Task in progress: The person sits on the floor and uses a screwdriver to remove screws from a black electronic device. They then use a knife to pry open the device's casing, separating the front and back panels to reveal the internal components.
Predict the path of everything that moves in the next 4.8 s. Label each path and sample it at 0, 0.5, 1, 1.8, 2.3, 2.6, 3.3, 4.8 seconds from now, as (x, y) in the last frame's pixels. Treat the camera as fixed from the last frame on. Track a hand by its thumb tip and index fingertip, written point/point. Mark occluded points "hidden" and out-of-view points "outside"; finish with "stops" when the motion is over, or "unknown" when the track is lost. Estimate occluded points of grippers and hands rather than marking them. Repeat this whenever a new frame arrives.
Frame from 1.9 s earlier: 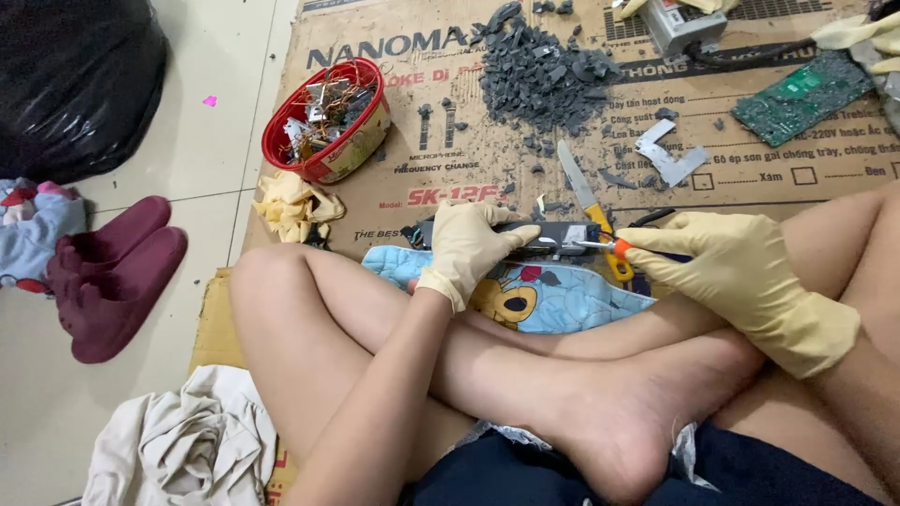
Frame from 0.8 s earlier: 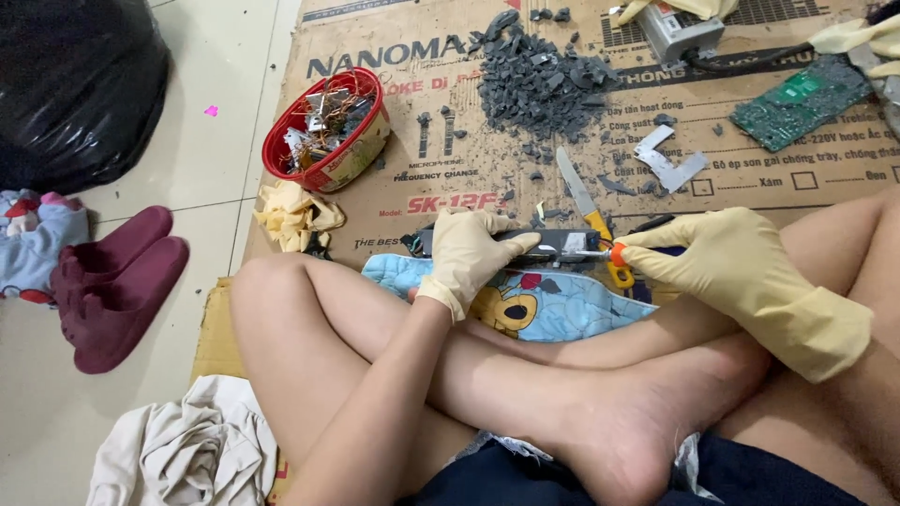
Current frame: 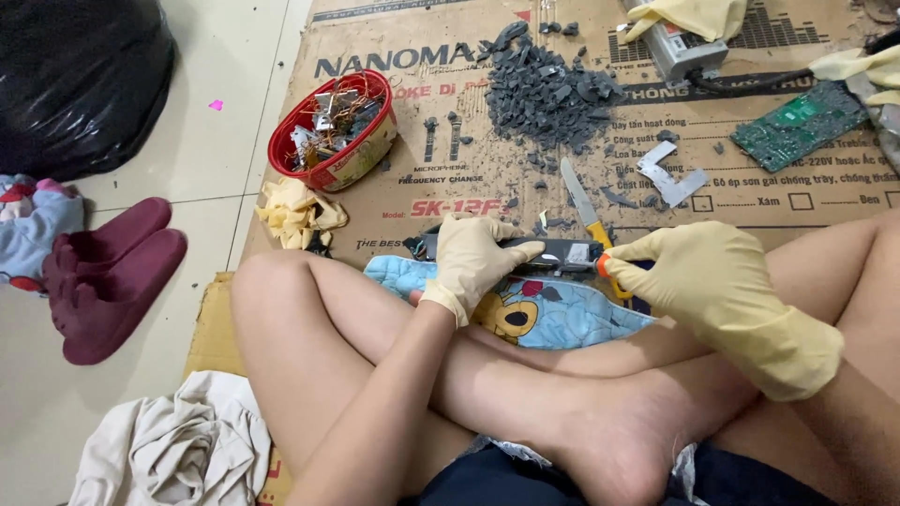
orange and blue screwdriver: (606, 264) (640, 254) (607, 287) stops
left hand: (538, 248)/(516, 237) (539, 240)/(512, 245) (556, 248)/(544, 231) (556, 253)/(543, 237) stops
right hand: (615, 269)/(624, 254) (652, 264)/(654, 253) (614, 309)/(624, 272) (611, 305)/(625, 271) (614, 303)/(624, 267) (616, 304)/(629, 269) (615, 317)/(623, 281) (619, 312)/(625, 273)

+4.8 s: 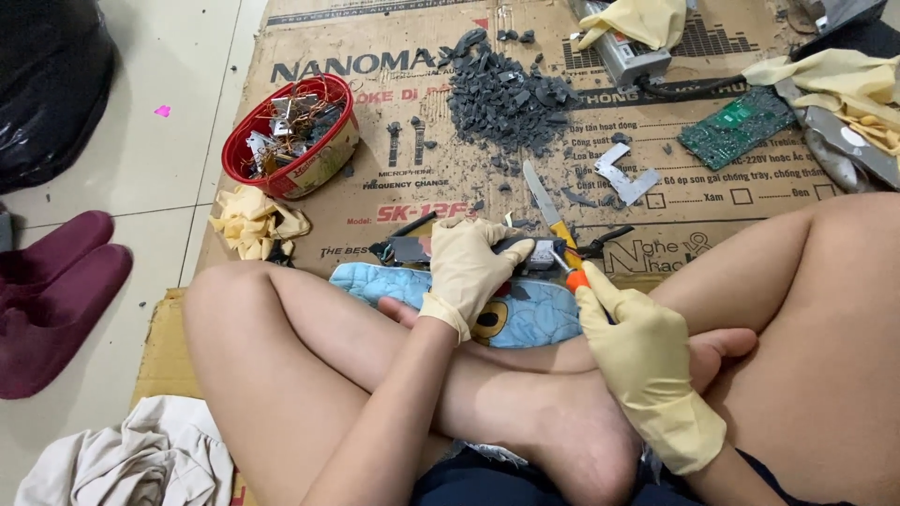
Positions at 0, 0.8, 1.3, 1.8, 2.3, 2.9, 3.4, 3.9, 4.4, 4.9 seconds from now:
right hand: (585, 302)/(590, 265) (576, 309)/(577, 274) (573, 310)/(574, 275) (578, 308)/(578, 270) (581, 306)/(580, 268) (580, 305)/(578, 270) (581, 306)/(580, 270) (573, 304)/(570, 269) stops

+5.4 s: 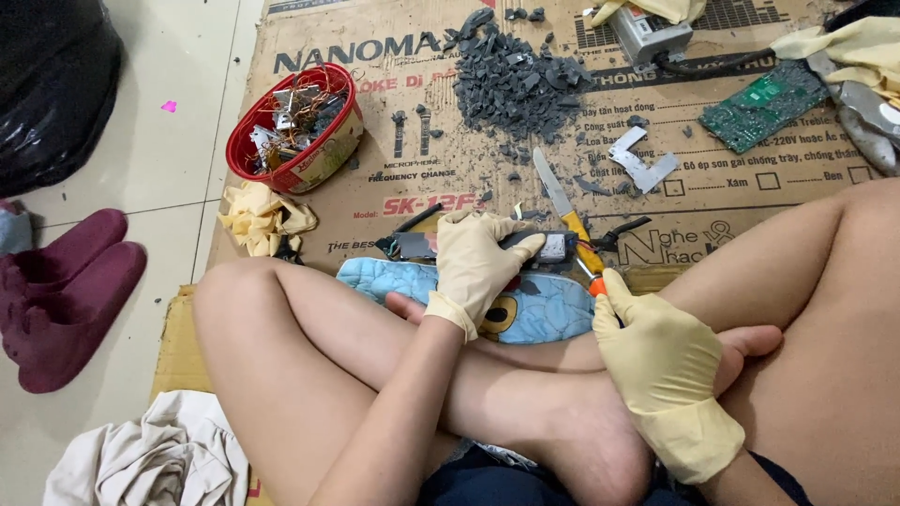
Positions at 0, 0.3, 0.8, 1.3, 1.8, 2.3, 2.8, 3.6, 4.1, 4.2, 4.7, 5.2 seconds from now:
orange and blue screwdriver: (598, 287) (593, 287) (588, 285) (590, 274) (593, 284) (578, 274) (595, 279) (592, 278) (597, 285) (595, 277) (596, 282) (592, 291)
left hand: (536, 245)/(525, 228) (536, 243)/(525, 226) (533, 242)/(523, 226) (538, 244)/(524, 228) (539, 248)/(529, 233) (546, 268)/(539, 247) (555, 262)/(547, 227) (557, 264)/(548, 227) (554, 264)/(546, 227) (554, 264)/(545, 229) (557, 261)/(539, 228) (554, 262)/(536, 229)
right hand: (604, 308)/(607, 269) (598, 307)/(598, 270) (598, 308)/(595, 271) (597, 298)/(603, 262) (600, 310)/(604, 274) (582, 289)/(585, 250) (604, 300)/(612, 267) (598, 301)/(606, 267) (603, 309)/(610, 276) (604, 298)/(612, 268) (608, 298)/(612, 274) (605, 311)/(608, 283)

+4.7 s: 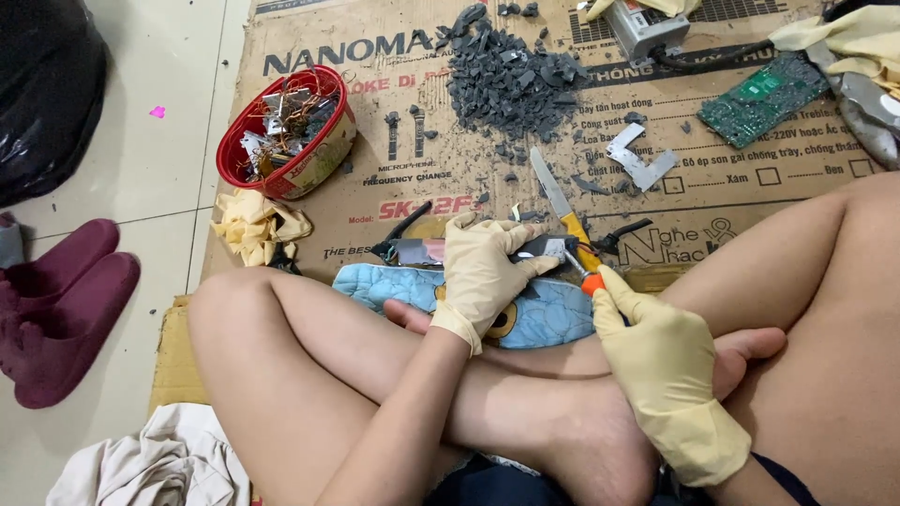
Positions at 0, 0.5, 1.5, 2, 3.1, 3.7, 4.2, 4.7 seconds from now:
orange and blue screwdriver: (595, 284) (591, 292) (594, 286) (593, 294) (610, 279) (614, 272) (602, 287) (593, 284)
left hand: (555, 262)/(535, 229) (552, 263)/(532, 230) (552, 268)/(542, 229) (553, 268)/(540, 235) (573, 264)/(557, 237) (572, 253)/(555, 239) (562, 259)/(533, 213) (550, 272)/(533, 234)
right hand: (607, 300)/(611, 275) (604, 313)/(607, 284) (601, 309)/(607, 272) (602, 316)/(606, 280) (605, 302)/(623, 270) (610, 293)/(630, 261) (597, 302)/(606, 264) (595, 299)/(604, 261)

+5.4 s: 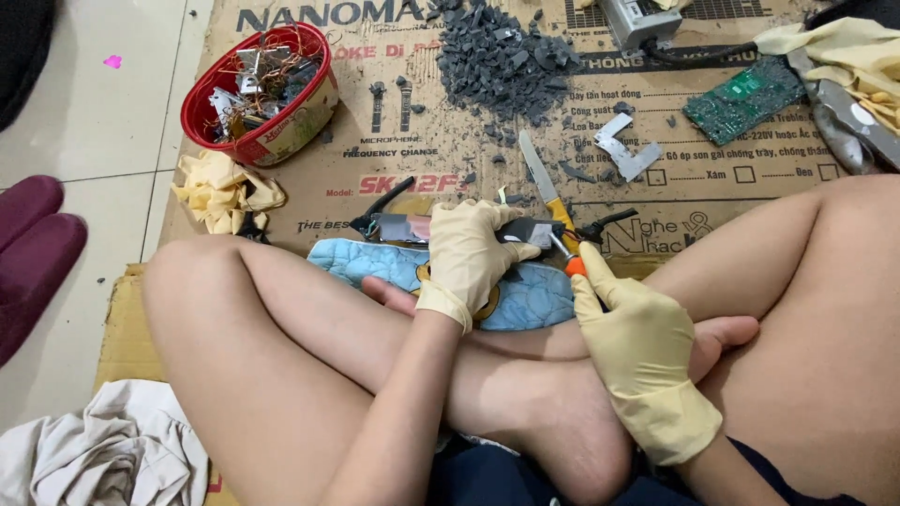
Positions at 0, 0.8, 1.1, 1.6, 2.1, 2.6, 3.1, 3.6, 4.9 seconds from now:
black electronic device with cables: (468, 231) (471, 231) (472, 230) (471, 230) (471, 224) (470, 223) (468, 223) (470, 213) (469, 234)
left hand: (539, 253)/(524, 216) (540, 252)/(526, 213) (543, 254)/(526, 215) (541, 252)/(526, 213) (537, 246)/(520, 214) (536, 246)/(519, 214) (534, 247)/(519, 213) (535, 235)/(516, 213) (537, 258)/(524, 217)
right hand: (581, 287)/(584, 246) (582, 285)/(588, 242) (585, 285)/(591, 243) (585, 292)/(591, 250) (583, 291)/(591, 250) (585, 294)/(588, 252) (582, 301)/(586, 258) (592, 295)/(599, 253) (592, 295)/(595, 267)

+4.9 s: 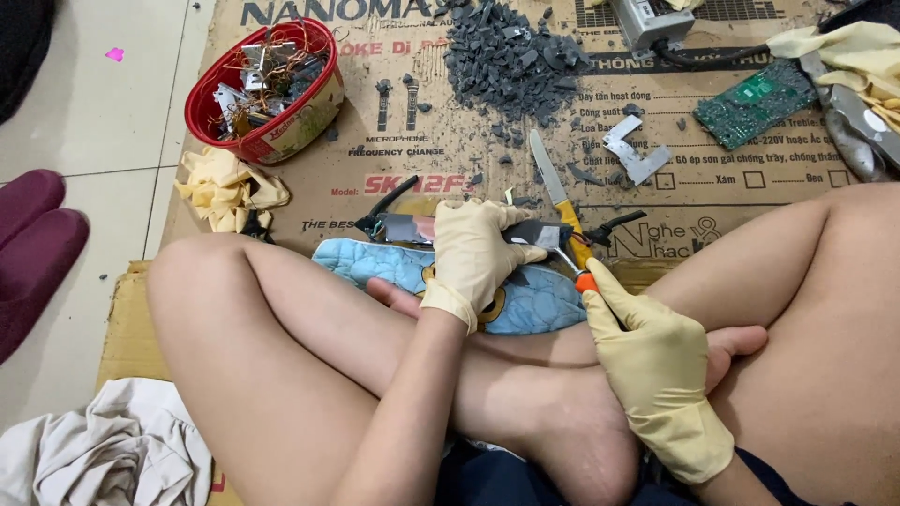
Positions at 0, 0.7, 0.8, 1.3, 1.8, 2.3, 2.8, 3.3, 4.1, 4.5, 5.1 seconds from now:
orange and blue screwdriver: (586, 282) (589, 283) (582, 283) (586, 281) (582, 280) (585, 281) (575, 276) (603, 264) (596, 271) stops
left hand: (540, 257)/(528, 215) (543, 257)/(529, 214) (543, 257)/(527, 214) (542, 254)/(526, 212) (541, 255)/(526, 212) (542, 256)/(525, 213) (526, 265)/(523, 226) (527, 270)/(518, 227) stops
right hand: (597, 296)/(600, 267) (598, 295)/(605, 263) (592, 296)/(596, 261) (597, 296)/(600, 262) (592, 295)/(594, 260) (595, 295)/(597, 262) (583, 291)/(575, 252) (619, 281)/(599, 244) (619, 287)/(594, 252) (617, 289)/(591, 250) (620, 290)/(580, 250)

